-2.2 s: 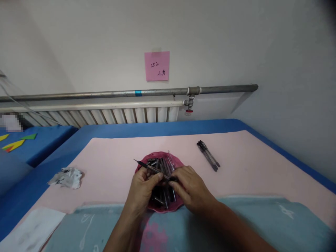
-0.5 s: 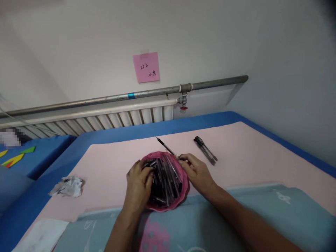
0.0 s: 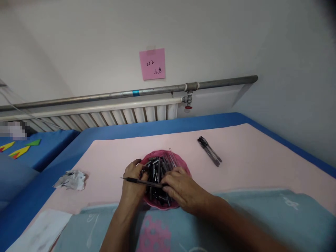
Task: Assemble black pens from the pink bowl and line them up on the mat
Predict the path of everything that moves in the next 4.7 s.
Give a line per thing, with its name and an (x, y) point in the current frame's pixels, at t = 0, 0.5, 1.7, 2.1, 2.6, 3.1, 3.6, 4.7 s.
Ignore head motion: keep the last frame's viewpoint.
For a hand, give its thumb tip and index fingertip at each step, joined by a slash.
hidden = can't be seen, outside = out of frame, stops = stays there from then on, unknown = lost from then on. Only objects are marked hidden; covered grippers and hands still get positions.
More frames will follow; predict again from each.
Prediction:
black gel pen: (143, 183) (155, 171) (158, 167) (157, 167) (158, 168) (157, 170) (162, 165) (162, 164)
right hand: (165, 187)/(161, 188) (170, 177)/(169, 180) (173, 173)/(172, 174) (172, 174)/(172, 174) (172, 174)/(172, 174) (172, 174)/(172, 175) (180, 167)/(176, 167) (185, 166)/(181, 163)

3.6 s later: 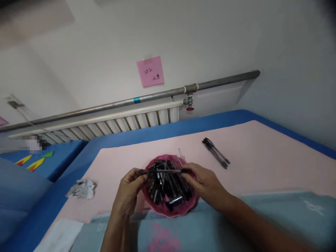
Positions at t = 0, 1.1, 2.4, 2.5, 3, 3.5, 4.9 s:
black gel pen: (165, 171) (165, 171) (162, 177) (162, 177) (163, 177) (162, 178) (169, 167)
left hand: (149, 175)/(146, 175) (146, 174)/(145, 173) (143, 169)/(140, 165) (142, 169)/(140, 165) (143, 169)/(140, 165) (143, 169)/(141, 165) (154, 184)/(153, 180)
right hand: (184, 173)/(180, 172) (188, 171)/(184, 168) (178, 184)/(175, 185) (178, 184)/(174, 184) (178, 185)/(175, 183) (177, 186)/(174, 183) (182, 174)/(180, 177)

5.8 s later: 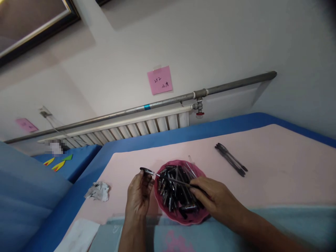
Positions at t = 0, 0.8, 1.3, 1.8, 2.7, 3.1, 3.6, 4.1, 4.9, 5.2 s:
black gel pen: (178, 181) (188, 161) (234, 155) (236, 157) stops
clear pen barrel: (194, 167) (194, 167) (194, 167) (194, 167) (207, 165) (184, 182) (152, 170) (154, 170) (171, 178) (180, 181)
black ink refill: hidden hidden hidden hidden hidden hidden hidden hidden (200, 153) (210, 153)
clear and black pen cap: (149, 172) (174, 153) (222, 146) (226, 148) stops
left hand: (143, 172)/(144, 172) (157, 171)/(156, 170) (153, 175)/(152, 171) (155, 175)/(153, 171) (170, 180)/(172, 177) (187, 189)/(188, 184) (159, 173)/(159, 178) (162, 173)/(162, 178) (173, 183)/(175, 175) (177, 188)/(181, 181)
right hand: (194, 187)/(188, 189) (206, 171)/(202, 174) (247, 161)/(244, 164) (246, 158)/(240, 158) (207, 161)/(202, 155) (190, 178)/(184, 170) (196, 184)/(192, 176) (188, 188)/(191, 188) (196, 163)/(196, 165) (198, 161)/(200, 160)

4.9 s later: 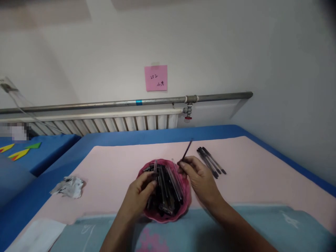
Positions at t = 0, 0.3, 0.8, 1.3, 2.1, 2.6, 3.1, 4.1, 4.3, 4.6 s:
clear pen barrel: (155, 175) (163, 179) (163, 179) (162, 180) (163, 180) (163, 181) (156, 174) (145, 171) (144, 171) (147, 174)
black ink refill: (185, 153) (195, 153) (193, 155) (193, 156) (194, 161) (188, 162) (156, 170) (143, 168) (142, 168) (144, 173)
left hand: (155, 180)/(158, 173) (158, 185)/(164, 179) (159, 185)/(165, 180) (159, 185)/(165, 180) (159, 186)/(166, 180) (160, 187)/(167, 181) (157, 181)/(161, 172) (149, 173)/(148, 169) (151, 174)/(149, 171) (156, 175)/(154, 172)
right hand: (180, 162)/(180, 164) (183, 160)/(185, 160) (180, 164)/(182, 162) (181, 164)/(182, 163) (182, 169)/(179, 165) (180, 171)/(177, 167) (178, 169)/(175, 164) (177, 199)/(175, 205) (172, 188)/(168, 190) (169, 183)/(165, 182)

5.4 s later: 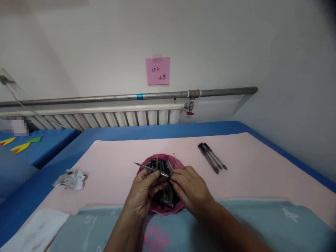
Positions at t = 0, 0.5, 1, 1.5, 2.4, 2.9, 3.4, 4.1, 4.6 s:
clear pen barrel: (153, 170) (154, 171) (152, 171) (153, 171) (137, 163) (136, 166) (147, 171) (163, 179) (160, 181)
black ink refill: (150, 169) (151, 170) (149, 169) (150, 169) (135, 160) (135, 161) hidden hidden hidden
black rubber pen grip: hidden hidden hidden hidden hidden hidden (175, 159) (171, 165) (166, 172)
left hand: (161, 171)/(158, 170) (162, 170)/(158, 171) (161, 170)/(158, 171) (163, 171)/(159, 171) (144, 164)/(144, 159) (141, 168)/(143, 160) unknown
right hand: (175, 181)/(168, 180) (174, 181)/(169, 180) (173, 179)/(170, 178) (171, 182)/(169, 180) (179, 173)/(175, 175) (161, 194)/(158, 194) (177, 157)/(175, 157) (175, 160)/(174, 159) (168, 169)/(171, 160)

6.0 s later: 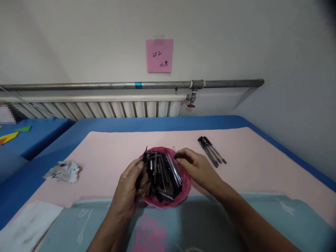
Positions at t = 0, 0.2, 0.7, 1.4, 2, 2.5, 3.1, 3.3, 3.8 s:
clear pen barrel: (140, 176) (140, 175) (133, 171) (127, 169) (127, 169) (129, 170) (130, 171) (139, 172) (151, 174)
black rubber pen grip: (144, 158) (144, 157) (134, 154) (127, 151) (127, 151) (129, 151) (131, 152) (144, 156) (157, 164)
left hand: (144, 161)/(148, 163) (142, 161)/(146, 165) (135, 159)/(136, 166) (128, 156)/(132, 156) (129, 156)/(133, 156) (131, 156)/(135, 156) (132, 157)/(136, 159) (144, 161)/(145, 166) (158, 170)/(159, 171)
right hand: (179, 158)/(174, 158) (178, 166)/(172, 167) (175, 174)/(172, 175) (161, 180)/(153, 175) (169, 176)/(164, 175) (156, 176)/(152, 172) (154, 175)/(151, 178) (162, 158)/(161, 157) (168, 154)/(170, 151)

